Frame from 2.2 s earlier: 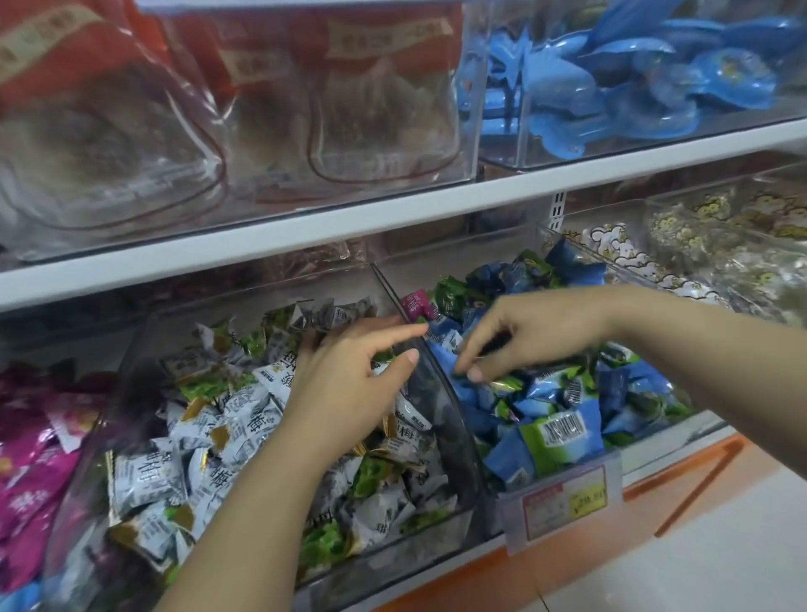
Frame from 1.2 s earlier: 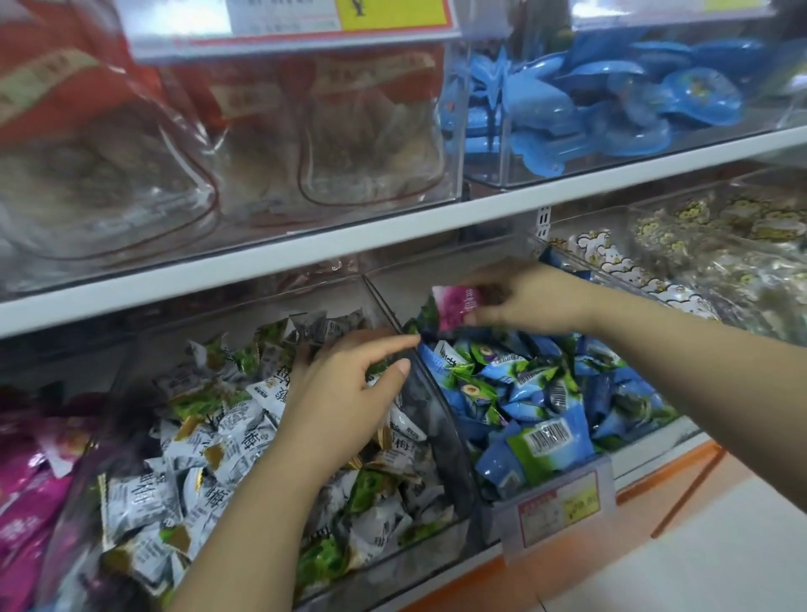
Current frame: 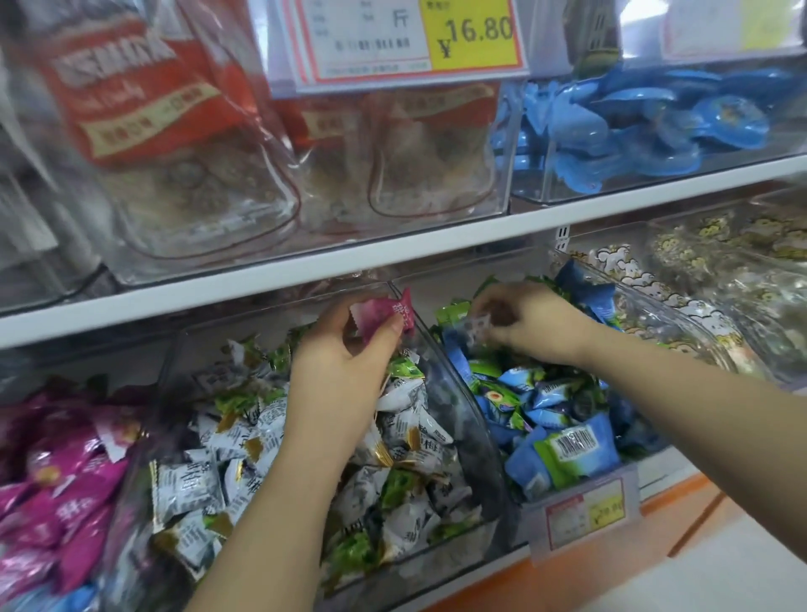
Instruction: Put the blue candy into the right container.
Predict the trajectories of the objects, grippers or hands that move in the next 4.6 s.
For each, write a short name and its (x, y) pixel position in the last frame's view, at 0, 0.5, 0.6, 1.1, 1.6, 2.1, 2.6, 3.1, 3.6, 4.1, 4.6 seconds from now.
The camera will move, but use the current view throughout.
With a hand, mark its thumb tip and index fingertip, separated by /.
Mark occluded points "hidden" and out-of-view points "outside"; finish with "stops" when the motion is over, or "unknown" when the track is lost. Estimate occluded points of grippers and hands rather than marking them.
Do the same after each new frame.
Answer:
pink wrapped candy: (382, 314) (132, 447) (5, 508) hidden hidden hidden hidden hidden hidden hidden hidden
white wrapped candy: (477, 331) (385, 391) (336, 400) hidden hidden hidden hidden hidden hidden hidden hidden
green wrapped candy: hidden hidden hidden hidden hidden hidden hidden hidden (455, 331) (475, 290) (389, 293)
left hand: (397, 312)/(394, 311) (207, 412)/(205, 397) (114, 451)/(100, 435) (28, 521)/(12, 441) (179, 444)/(172, 367) (448, 349)/(437, 319) (443, 337)/(439, 314) (444, 339)/(446, 325) (442, 339)/(446, 327) (442, 336)/(439, 308) (392, 297)/(381, 276)
right hand: (479, 328)/(470, 310) (394, 388)/(385, 352) (341, 398)/(337, 378) (212, 469)/(187, 428) (332, 419)/(311, 385) (511, 352)/(493, 320) (433, 382)/(425, 344) (485, 389)/(513, 387) (453, 323)/(439, 315) (471, 287)/(470, 278) (445, 297)/(437, 279)

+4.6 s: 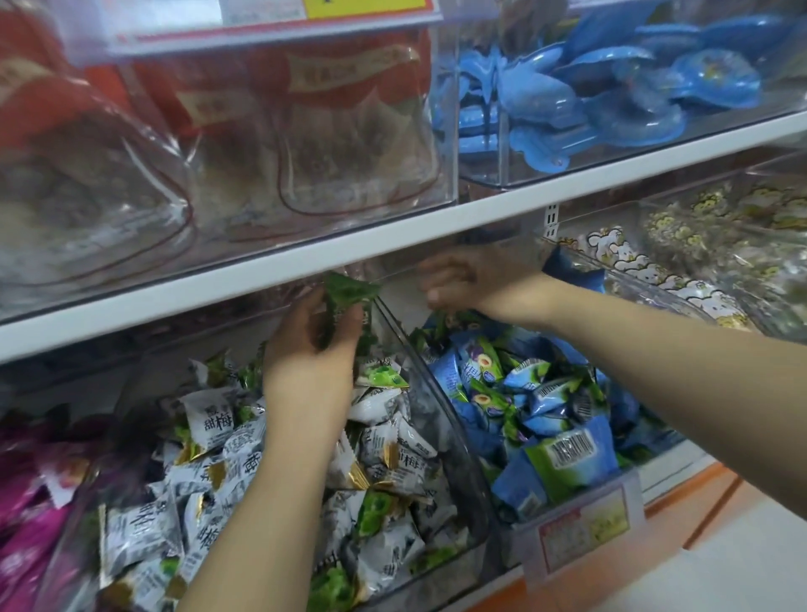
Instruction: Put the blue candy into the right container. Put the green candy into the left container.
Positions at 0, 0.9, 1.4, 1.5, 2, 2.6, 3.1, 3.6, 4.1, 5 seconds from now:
green wrapped candy: (345, 300) (328, 310) outside outside hidden hidden hidden hidden hidden hidden
left hand: (358, 303)/(346, 280) (347, 312)/(324, 280) (53, 435)/(31, 383) outside outside outside (242, 416)/(269, 381) (468, 305)/(483, 297) (592, 297)/(583, 271) (495, 339)/(493, 331)
right hand: (422, 297)/(411, 278) (427, 305)/(441, 300) (295, 382)/(315, 370) (258, 403)/(258, 359) outside/(0, 526) outside (431, 429)/(418, 403) (675, 366)/(663, 340) (698, 339)/(679, 313) (702, 339)/(677, 317)

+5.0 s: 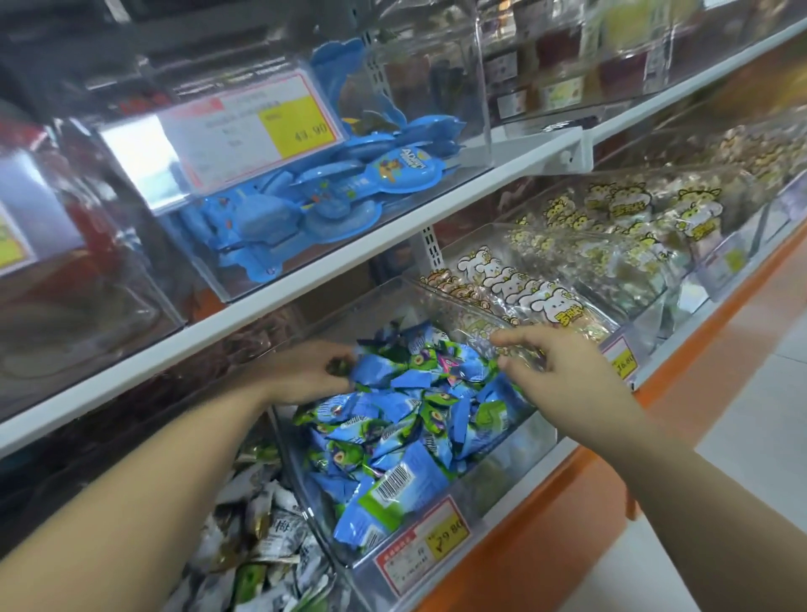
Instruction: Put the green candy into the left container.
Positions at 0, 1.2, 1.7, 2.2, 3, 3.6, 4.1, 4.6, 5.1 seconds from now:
pink wrapped candy: (450, 370) (450, 370) (450, 370) (443, 358) (539, 308) (513, 304) (324, 428) (115, 563) outside
white wrapped candy: hidden hidden hidden hidden (435, 337) (403, 317) (128, 484) hidden hidden
left hand: (361, 386)/(364, 377) (373, 414)/(380, 382) (449, 357)/(442, 354) (426, 347)/(435, 348) (425, 326)/(428, 311) (410, 320)/(409, 308) (134, 481)/(153, 437) outside/(61, 544) outside
right hand: (499, 350)/(484, 334) (492, 359)/(482, 346) (497, 352)/(481, 340) (498, 348)/(483, 337) (525, 313)/(536, 308) (509, 301)/(519, 299) (329, 424)/(324, 403) (116, 567)/(120, 525) outside

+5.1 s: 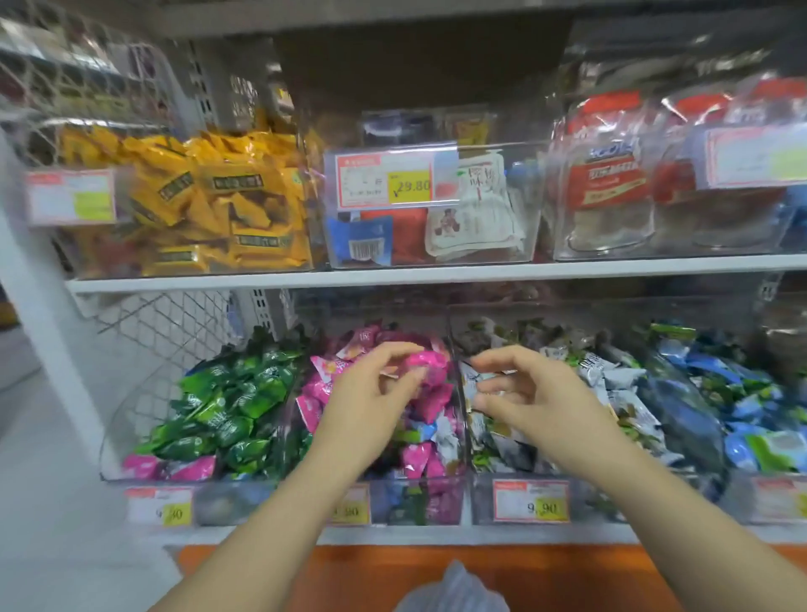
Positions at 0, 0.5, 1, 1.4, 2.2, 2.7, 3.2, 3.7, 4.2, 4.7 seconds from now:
pink wrapped candy: (425, 367) (367, 335) hidden hidden hidden hidden hidden hidden hidden hidden
dark green wrapped candy: hidden hidden hidden hidden (750, 358) (750, 351) (673, 308) (481, 346) (225, 377) hidden
left hand: (426, 366)/(431, 349) (390, 362)/(381, 340) (623, 345)/(630, 333) (780, 359)/(773, 352) (754, 363)/(754, 346) (746, 359)/(763, 347) (679, 315)/(694, 291) (484, 355)/(508, 323) (229, 385)/(240, 348) (272, 384)/(248, 344)
right hand: (469, 395)/(468, 365) (477, 398)/(470, 384) (661, 381)/(659, 368) outside outside outside (801, 386)/(778, 366) (576, 401)/(567, 382) (416, 422)/(417, 378) (419, 430)/(419, 384)

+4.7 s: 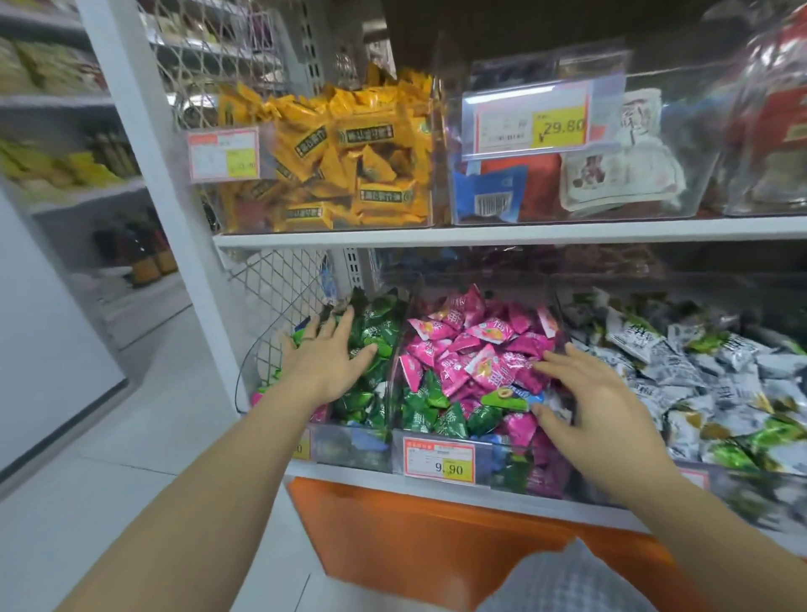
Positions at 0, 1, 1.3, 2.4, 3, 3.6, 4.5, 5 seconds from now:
green wrapped candy: hidden hidden hidden hidden hidden outside (448, 317) hidden
left hand: (376, 342)/(352, 303) outside outside outside outside outside (468, 329)/(458, 300) (341, 333)/(349, 305)
right hand: (528, 399)/(528, 352) outside outside outside outside outside (575, 384)/(554, 355) (555, 384)/(543, 362)

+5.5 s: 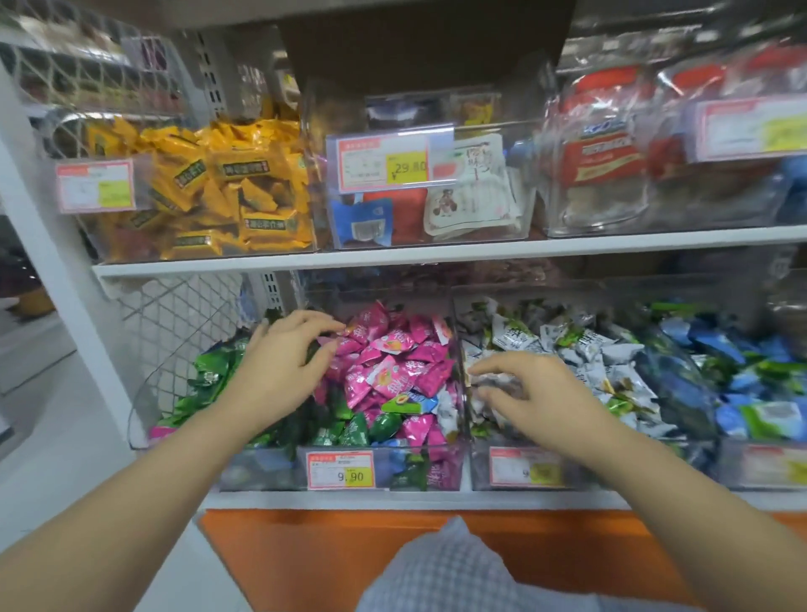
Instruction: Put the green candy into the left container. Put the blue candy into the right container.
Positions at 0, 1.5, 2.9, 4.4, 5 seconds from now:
left hand: (333, 340)/(345, 324) (666, 317)/(668, 304) (660, 309)/(664, 297) (664, 311)/(672, 302) (662, 310)/(674, 300)
right hand: (476, 382)/(461, 364) (666, 303)/(662, 287) (667, 318)/(667, 306) (640, 344)/(622, 331) (721, 326)/(702, 314)

